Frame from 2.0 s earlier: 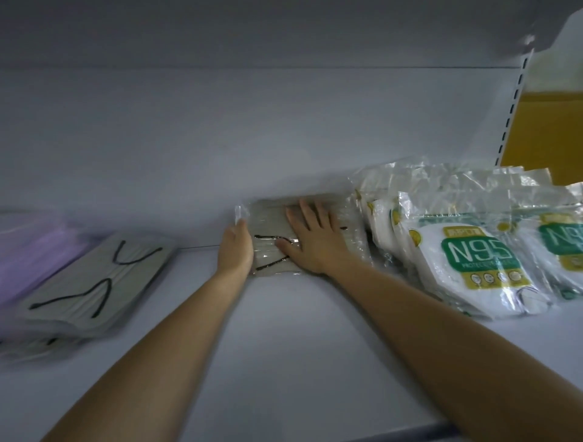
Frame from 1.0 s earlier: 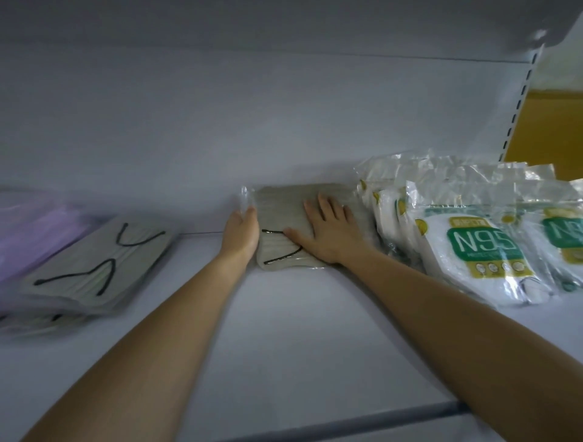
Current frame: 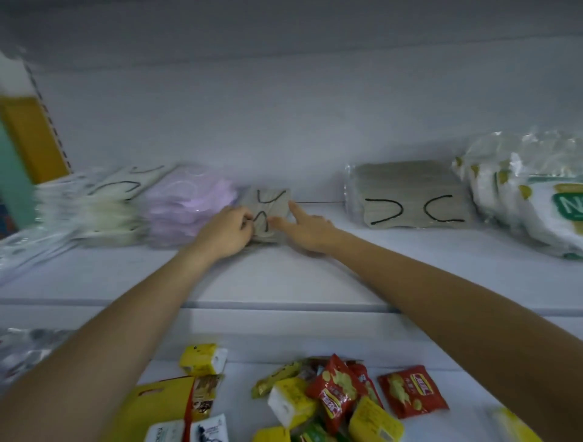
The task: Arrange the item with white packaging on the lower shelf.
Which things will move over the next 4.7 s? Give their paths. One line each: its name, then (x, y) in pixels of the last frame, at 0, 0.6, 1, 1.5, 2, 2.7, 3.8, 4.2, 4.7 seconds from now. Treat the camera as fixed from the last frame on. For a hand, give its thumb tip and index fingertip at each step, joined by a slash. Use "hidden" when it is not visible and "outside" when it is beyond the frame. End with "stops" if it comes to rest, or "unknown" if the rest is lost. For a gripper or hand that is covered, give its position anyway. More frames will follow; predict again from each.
bundle of wrapped gray masks: (266, 212) (259, 209) (271, 210) (268, 210) (318, 166) (345, 167) (333, 161) (392, 162) (409, 206)
left hand: (246, 222)/(249, 222) (242, 212)/(247, 191) (253, 218)/(264, 205) (253, 225)/(257, 231) (253, 199)/(237, 175) (337, 190)/(321, 167) (333, 186)/(317, 167) (386, 170)/(351, 159) (377, 221)/(361, 153)
right hand: (270, 219)/(287, 200) (253, 219)/(277, 190) (270, 216)/(294, 186) (268, 210)/(266, 212) (324, 191)/(333, 164) (351, 198)/(360, 171) (355, 210)/(365, 189) (455, 179)/(466, 161) (478, 200)/(464, 170)

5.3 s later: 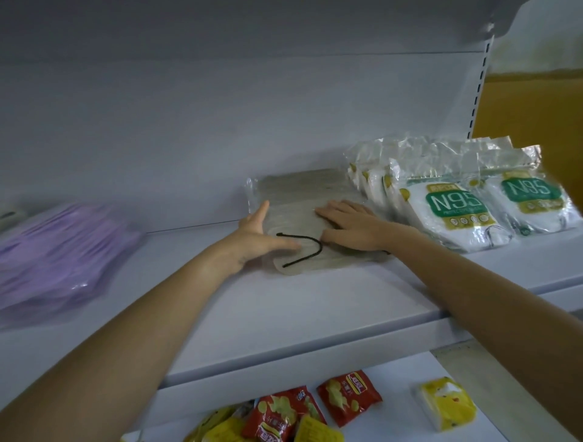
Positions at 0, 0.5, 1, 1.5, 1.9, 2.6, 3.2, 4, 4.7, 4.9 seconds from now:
bundle of wrapped gray masks: (301, 189) (301, 189) (301, 189) (301, 189) (301, 189) (301, 189) (305, 201) (304, 207) (315, 202) (315, 202)
bundle of wrapped gray masks: (321, 237) (329, 256) (334, 261) (334, 268) (337, 267) (354, 267) stops
left hand: (307, 245)/(269, 200) (309, 256)/(287, 222) (310, 262)/(298, 236) (317, 265)/(301, 235) (300, 231)/(286, 219) (271, 191)/(258, 199) (273, 196)/(262, 186) (275, 204)/(265, 198) (280, 207)/(264, 216) (299, 248)/(290, 235)
right hand: (318, 232)/(316, 204) (319, 239)/(324, 211) (306, 210)/(313, 183) (292, 211)/(298, 189) (298, 228)/(296, 192) (337, 245)/(319, 215) (308, 195)/(306, 170) (305, 199)/(304, 179) (310, 228)/(309, 187) (338, 297)/(326, 238)

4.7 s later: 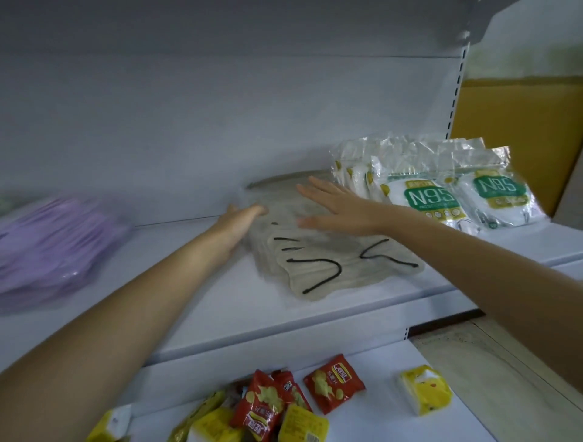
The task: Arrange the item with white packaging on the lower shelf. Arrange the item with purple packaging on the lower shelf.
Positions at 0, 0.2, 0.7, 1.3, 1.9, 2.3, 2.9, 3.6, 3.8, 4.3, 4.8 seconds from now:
bundle of wrapped gray masks: (339, 258) (333, 257) (335, 253) (337, 256) (334, 265) (337, 270) (337, 267) (343, 257) stops
bundle of wrapped purple masks: (55, 239) (55, 239) (55, 239) (55, 239) (55, 239) (55, 239) (55, 239) (55, 239) (55, 239) (48, 236) (45, 220)
left hand: (267, 201)/(251, 211) (285, 241)/(277, 229) (283, 221)/(260, 211) (330, 199)/(326, 185) (334, 199)/(325, 193) (346, 220)/(340, 204) (340, 220)/(332, 209) (198, 163)/(196, 158) (82, 180)/(85, 181) (3, 248)/(6, 259) outside/(13, 222)
right hand: (295, 221)/(295, 182) (320, 284)/(310, 231) (319, 266)/(313, 235) (327, 259)/(321, 223) (334, 263)/(327, 222) (338, 268)/(333, 227) (337, 271)/(335, 229) (221, 238)/(230, 202) (98, 249)/(121, 213) (11, 212)/(32, 231) outside/(30, 215)

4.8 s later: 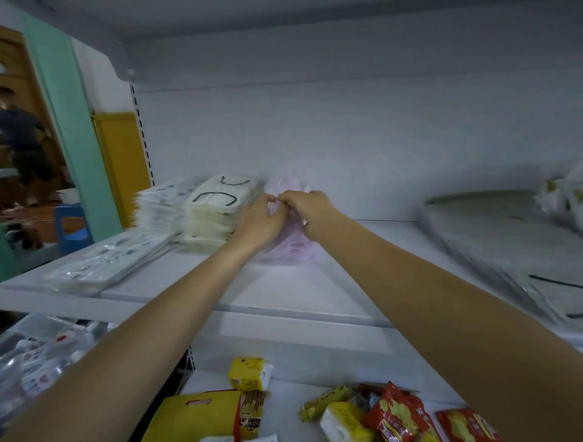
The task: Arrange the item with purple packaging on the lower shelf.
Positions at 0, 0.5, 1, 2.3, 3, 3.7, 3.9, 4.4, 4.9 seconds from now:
bundle of wrapped purple masks: (290, 202) (277, 162) (389, 240) (379, 238) (379, 234) (369, 193) (370, 203) (366, 210) (363, 212)
left hand: (284, 200)/(282, 201) (281, 181)/(277, 167) (378, 241)/(382, 168) (351, 230)/(319, 169) (344, 238)/(325, 170) (338, 195)/(322, 143) (339, 195)/(321, 153) (331, 203)/(319, 164) (341, 199)/(331, 166)
right hand: (275, 198)/(289, 197) (281, 177)/(297, 142) (430, 249)/(413, 182) (435, 225)/(452, 190) (432, 227)/(444, 175) (419, 188)/(429, 150) (418, 195)/(425, 163) (408, 197)/(414, 170) (371, 224)/(369, 188)

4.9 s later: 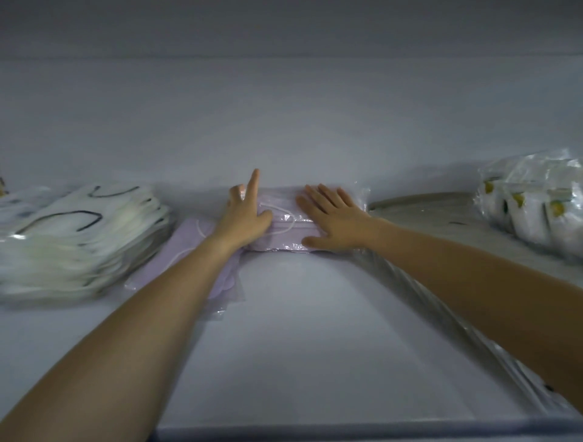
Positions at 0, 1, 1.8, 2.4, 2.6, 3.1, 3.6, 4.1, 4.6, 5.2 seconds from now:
bundle of wrapped purple masks: (301, 220) (304, 224) (302, 231) (305, 237) (306, 238) (302, 244) (305, 246) (304, 249) (305, 256) (307, 257)
left hand: (266, 209)/(252, 168) (282, 229)/(262, 185) (254, 210)/(252, 191) (269, 217)/(255, 190) (287, 232)/(258, 193) (275, 232)/(259, 201) (273, 207)/(257, 189) (265, 209)/(258, 195) (262, 201)/(257, 195) (261, 219)/(255, 204)
right hand: (303, 239)/(300, 194) (303, 237)/(293, 192) (303, 258)/(292, 211) (311, 240)/(309, 199) (314, 244)/(311, 203) (310, 247)/(306, 203) (302, 233)/(305, 196) (304, 233)/(309, 199) (294, 250)/(294, 217) (308, 233)/(311, 208)

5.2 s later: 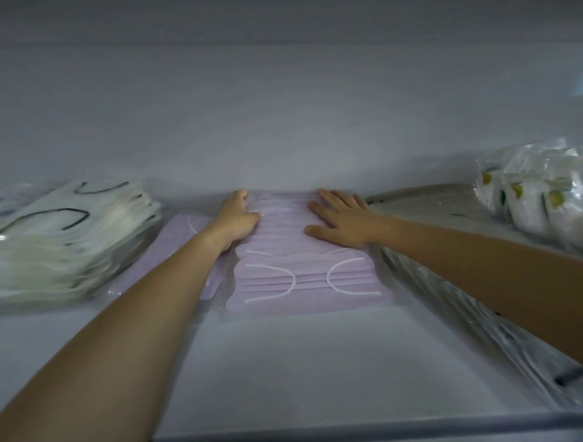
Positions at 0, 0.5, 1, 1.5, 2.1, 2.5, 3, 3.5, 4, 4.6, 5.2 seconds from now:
bundle of wrapped purple masks: (173, 258) (173, 258) (173, 258) (173, 258) (162, 278) (169, 272) (172, 279) (107, 238) (335, 352) (341, 337) (330, 297)
left hand: (258, 214)/(251, 199) (250, 219)/(253, 205) (270, 201)/(268, 185) (246, 185)/(250, 173) (178, 266)/(170, 264) (196, 266)/(165, 232) (204, 279)/(160, 221) (117, 244)/(76, 105) (214, 280)/(229, 126) (215, 263)/(196, 226) (259, 266)/(213, 192)
right hand: (307, 227)/(308, 202) (303, 232)/(305, 203) (303, 243)/(302, 216) (309, 264)/(304, 221) (268, 285)/(259, 244) (268, 289)/(257, 243) (262, 285)/(258, 229) (247, 270)/(295, 185) (364, 268)/(388, 144) (379, 266)/(369, 220) (373, 258)/(376, 217)

